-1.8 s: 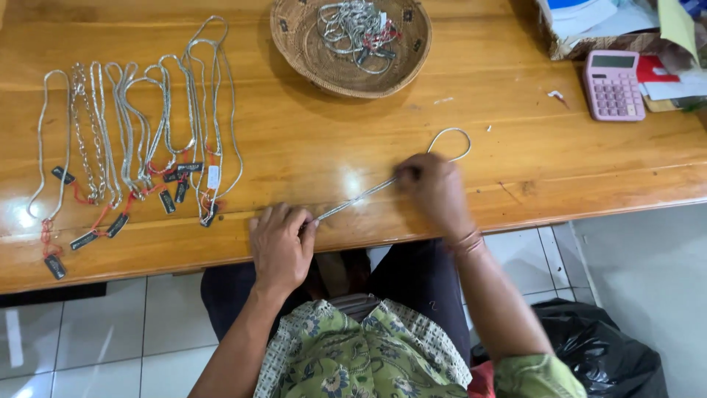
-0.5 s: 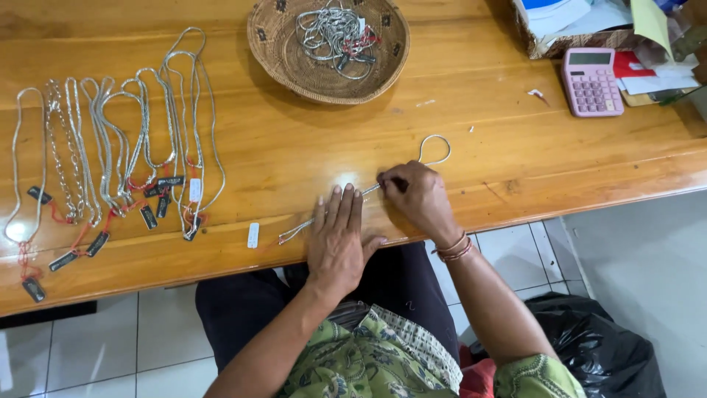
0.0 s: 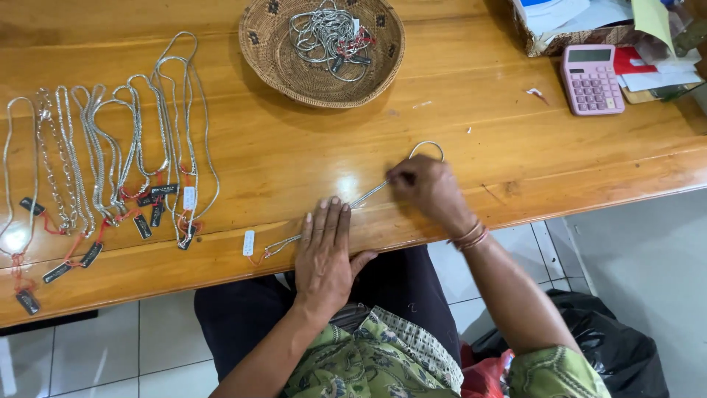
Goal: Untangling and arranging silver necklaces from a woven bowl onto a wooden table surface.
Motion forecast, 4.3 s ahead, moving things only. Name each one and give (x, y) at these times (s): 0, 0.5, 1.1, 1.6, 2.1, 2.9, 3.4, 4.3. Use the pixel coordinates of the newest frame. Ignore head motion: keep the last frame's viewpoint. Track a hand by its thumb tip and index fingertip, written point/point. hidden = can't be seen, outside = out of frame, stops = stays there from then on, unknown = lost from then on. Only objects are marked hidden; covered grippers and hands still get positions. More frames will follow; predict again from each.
silver chain necklace with white tag: (368, 195) (363, 195) (358, 193) (361, 190) (363, 184) (365, 198) (341, 180) (345, 172)
small dark maroon polishing cloth: (400, 177) (412, 164) (374, 171) (388, 157) (397, 154) (395, 184) (361, 173) (371, 161)
left hand: (380, 254)/(347, 207) (376, 255)/(343, 209) (375, 255)/(341, 210) (351, 204)/(343, 197) (342, 194)/(340, 191) (332, 180)/(336, 171) (320, 189)/(321, 187) (308, 190)/(311, 187)
right hand: (394, 181)/(389, 176) (409, 167)/(405, 164) (372, 172)/(368, 170) (391, 160)/(388, 157) (396, 160)/(395, 154) (396, 187)/(393, 180) (357, 177)/(352, 175) (368, 166)/(367, 162)

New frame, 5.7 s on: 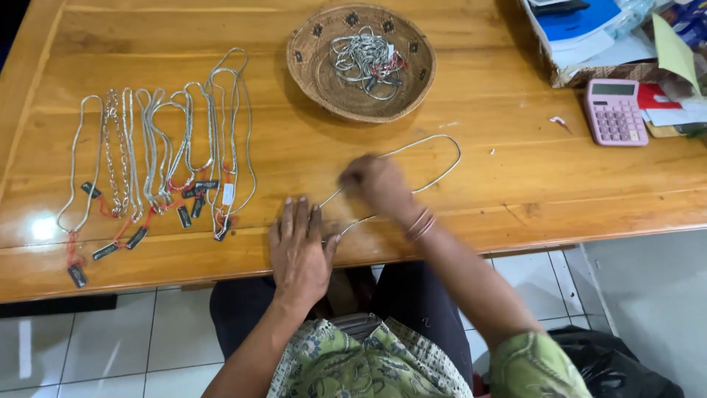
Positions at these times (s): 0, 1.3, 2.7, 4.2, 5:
silver chain necklace with white tag: (362, 219) (369, 185) (382, 214) (370, 219) (381, 175)
small dark maroon polishing cloth: (348, 180) (411, 160) (428, 198) (384, 206) (330, 232)
left hand: (339, 237)/(318, 209) (335, 242)/(315, 218) (346, 269)/(327, 235) (380, 261)/(361, 228) (380, 269)/(359, 234)
right hand: (346, 180)/(341, 180) (407, 163)/(405, 158) (425, 200)/(422, 197) (385, 202)/(380, 196) (331, 232)/(331, 235)

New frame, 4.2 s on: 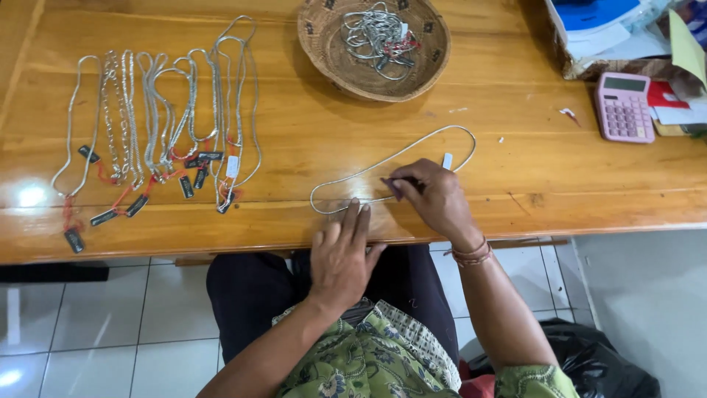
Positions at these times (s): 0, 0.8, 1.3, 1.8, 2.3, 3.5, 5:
silver chain necklace with white tag: (378, 199) (391, 155) (403, 149) (396, 150) (398, 149) (369, 202) (385, 195)
small dark maroon polishing cloth: (393, 187) (336, 211) (326, 172) (322, 187) (325, 167) (348, 162) (429, 158)
left hand: (385, 242)/(369, 208) (384, 251)/(365, 215) (378, 251)/(369, 216) (353, 232)/(338, 202) (355, 235)/(339, 211) (318, 182)/(311, 184) (368, 159)/(365, 156)
right hand: (394, 183)/(390, 177) (337, 210)/(338, 214) (326, 168)/(321, 170) (322, 187)/(319, 189) (322, 168)/(322, 167) (352, 163)/(348, 163) (429, 162)/(435, 158)

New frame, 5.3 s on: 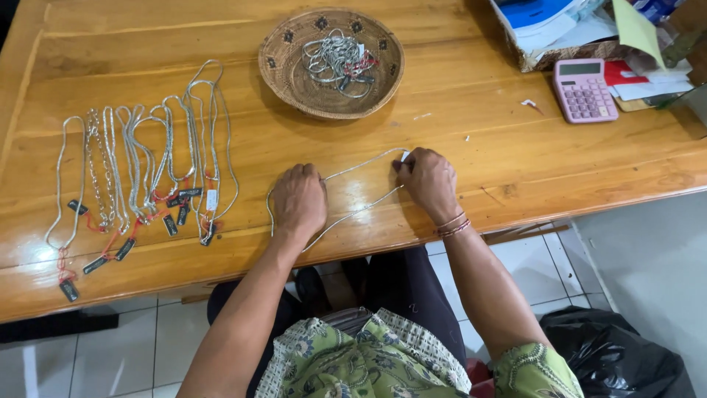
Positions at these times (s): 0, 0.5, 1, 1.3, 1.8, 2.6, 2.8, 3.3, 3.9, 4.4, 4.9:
silver chain necklace with white tag: (353, 211) (349, 214) (327, 230) (333, 224) (334, 224) (349, 203) (345, 218) (347, 219) (328, 213) (360, 205) (333, 234)
small dark maroon polishing cloth: (400, 166) (434, 163) (319, 194) (337, 180) (339, 178) (408, 166) (414, 165) (406, 175) (432, 208) (383, 221) (377, 236)
left hand: (320, 184)/(313, 183) (317, 189)/(310, 189) (314, 204)/(306, 206) (308, 208)/(302, 208) (305, 207)/(299, 210) (300, 211)/(294, 213) (295, 205)/(289, 200) (335, 199)/(329, 198) (385, 190)/(383, 186) (362, 207)/(357, 190) (365, 256)/(366, 203)
right hand: (404, 169)/(407, 166) (429, 165)/(437, 163) (321, 192)/(319, 187) (341, 179)/(348, 181) (343, 183)/(340, 178) (409, 171)/(406, 166) (416, 168)/(412, 161) (409, 179)/(406, 175) (442, 207)/(436, 205) (387, 221)/(387, 219) (368, 239)/(366, 237)

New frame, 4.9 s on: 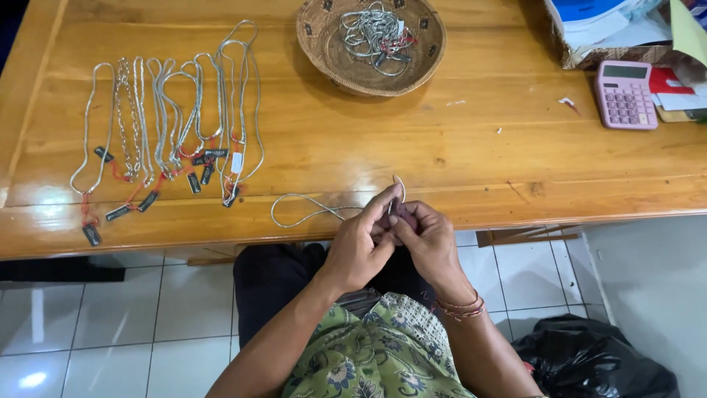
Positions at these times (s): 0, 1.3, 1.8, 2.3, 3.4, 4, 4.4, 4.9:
silver chain necklace with white tag: (359, 209) (396, 268) (388, 283) (385, 302) (375, 287) (378, 294) (381, 289) (383, 296)
small dark maroon polishing cloth: (402, 217) (410, 269) (390, 289) (390, 316) (383, 310) (397, 302) (399, 296) (400, 296)
left hand: (389, 233)/(398, 181) (389, 271)/(393, 282) (390, 284)/(376, 300) (382, 299)/(365, 312) (371, 299)/(351, 313) (367, 295)/(356, 303) (364, 303)/(370, 287) (384, 298)/(354, 314)
right hand: (392, 218)/(391, 216) (412, 258)/(396, 259) (389, 293)/(382, 279) (396, 308)/(394, 326) (388, 301)/(379, 320) (403, 292)/(393, 309) (405, 287)/(398, 304) (391, 301)/(406, 311)

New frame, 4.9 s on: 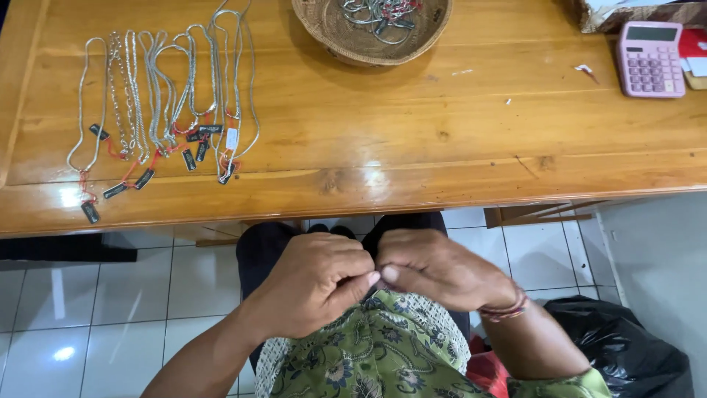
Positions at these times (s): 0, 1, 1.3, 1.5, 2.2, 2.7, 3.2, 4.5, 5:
silver chain necklace with white tag: (377, 271) (371, 268) (365, 271) (371, 262) (374, 286) (370, 289) (366, 282) (367, 275) (365, 275)
small dark maroon polishing cloth: (394, 271) (397, 272) (375, 287) (397, 271) (399, 289) (390, 289) (381, 290) (381, 279) (372, 291)
left hand: (378, 272)/(346, 288) (355, 275)/(325, 289) (364, 277)/(339, 289) (356, 275)/(329, 289) (360, 291)/(342, 311) (368, 289)/(342, 303) (357, 284)/(332, 301) (361, 267)/(342, 291) (365, 273)/(350, 293)
right hand: (383, 275)/(401, 287) (397, 267)/(401, 283) (378, 274)/(378, 290) (400, 259)/(397, 279) (398, 285)/(403, 299) (372, 294)/(391, 299) (380, 286)/(395, 296) (379, 272)/(390, 281) (371, 284)/(388, 291)

